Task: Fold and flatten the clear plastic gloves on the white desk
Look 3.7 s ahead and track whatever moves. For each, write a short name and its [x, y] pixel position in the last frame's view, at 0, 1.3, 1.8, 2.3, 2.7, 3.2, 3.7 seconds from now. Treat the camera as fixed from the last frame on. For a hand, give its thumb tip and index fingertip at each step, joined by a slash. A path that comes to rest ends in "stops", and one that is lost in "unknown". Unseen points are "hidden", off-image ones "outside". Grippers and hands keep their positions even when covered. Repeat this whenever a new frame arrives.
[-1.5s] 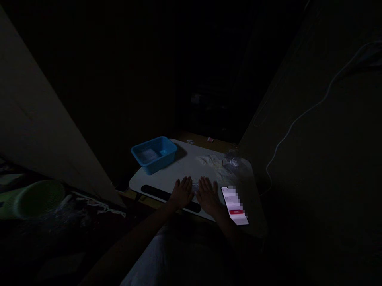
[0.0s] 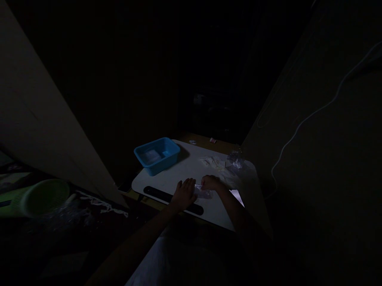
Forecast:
folded clear plastic glove: [202, 191] [196, 189] [194, 188] [195, 183] [183, 157] [166, 156] [152, 155]
left hand: [196, 195]/[195, 181] [191, 184]/[189, 191] [190, 184]/[188, 189] [187, 179]/[186, 187] [151, 154]/[154, 153] [133, 150]/[135, 153] [147, 157]/[142, 161]

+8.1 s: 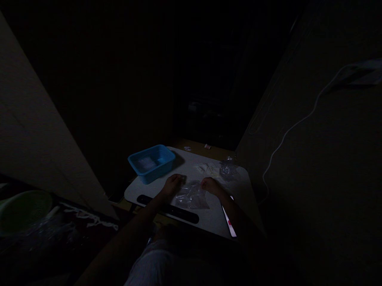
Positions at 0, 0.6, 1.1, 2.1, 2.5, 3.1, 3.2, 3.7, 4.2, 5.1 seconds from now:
clear plastic glove: [191, 195] [201, 186] [208, 189] [205, 164] [199, 172] [198, 182] [198, 181] [195, 182] [199, 179] [202, 168]
left hand: [182, 176]/[184, 178] [192, 181]/[194, 170] [203, 179]/[202, 181] [195, 153]/[194, 155] [186, 181]/[190, 175] unknown
right hand: [202, 187]/[201, 187] [207, 184]/[204, 185] [215, 184]/[212, 183] [215, 160]/[212, 159] [210, 182]/[206, 178] [212, 197]/[207, 198] [211, 200]/[207, 200] [198, 189]/[197, 188] [201, 170]/[199, 172] [209, 158]/[206, 161]

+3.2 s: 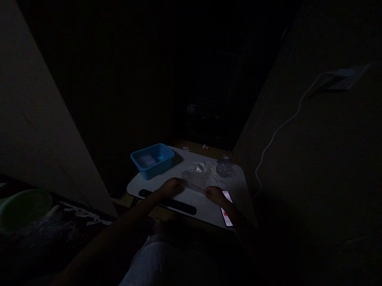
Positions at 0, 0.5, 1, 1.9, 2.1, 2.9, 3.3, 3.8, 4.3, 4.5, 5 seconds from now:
clear plastic glove: [196, 177] [193, 177] [197, 174] [200, 164] [198, 158] [187, 180] [188, 183] stops
left hand: [183, 187]/[181, 190] [187, 181]/[190, 181] [192, 183]/[192, 167] [190, 151]/[188, 154] [189, 158]/[188, 159] [175, 178]/[177, 183] [179, 188]/[180, 184] [183, 191]/[185, 186] [185, 192]/[187, 183] [184, 192]/[188, 183] [186, 188]/[189, 181]
right hand: [208, 194]/[204, 195] [196, 183]/[195, 183] [199, 166]/[197, 167] [206, 155]/[203, 158] [206, 161]/[203, 163] [199, 195]/[196, 194] [201, 189]/[198, 188] [198, 190]/[196, 188] [197, 188]/[195, 186] stops

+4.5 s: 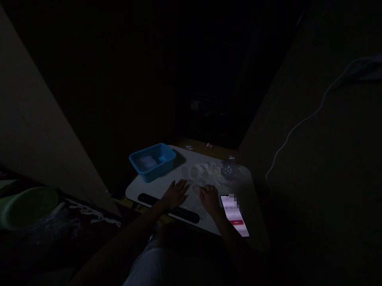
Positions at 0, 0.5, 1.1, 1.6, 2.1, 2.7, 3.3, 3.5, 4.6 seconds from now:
left hand: [187, 196]/[190, 186] [188, 192]/[192, 184] [192, 198]/[196, 190] [192, 202]/[197, 194] [192, 202]/[197, 195] [192, 203]/[198, 194] [193, 203]/[197, 195] [192, 203]/[197, 195] [192, 200]/[196, 191]

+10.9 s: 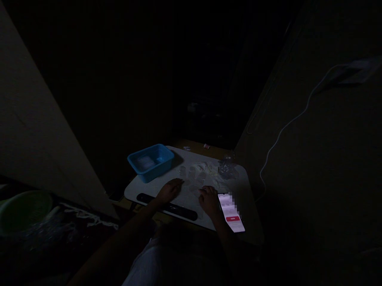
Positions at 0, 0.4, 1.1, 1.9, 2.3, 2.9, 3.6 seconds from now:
left hand: [180, 186]/[184, 182] [179, 189]/[184, 184] [168, 216]/[179, 203] [171, 217]/[179, 208] [173, 206]/[180, 204] [175, 209]/[183, 195] [174, 192]/[176, 196]
right hand: [202, 196]/[198, 191] [202, 198]/[196, 190] [203, 221]/[198, 201] [197, 227]/[194, 208] [201, 221]/[196, 205] [199, 211]/[194, 212] [201, 195]/[198, 196]

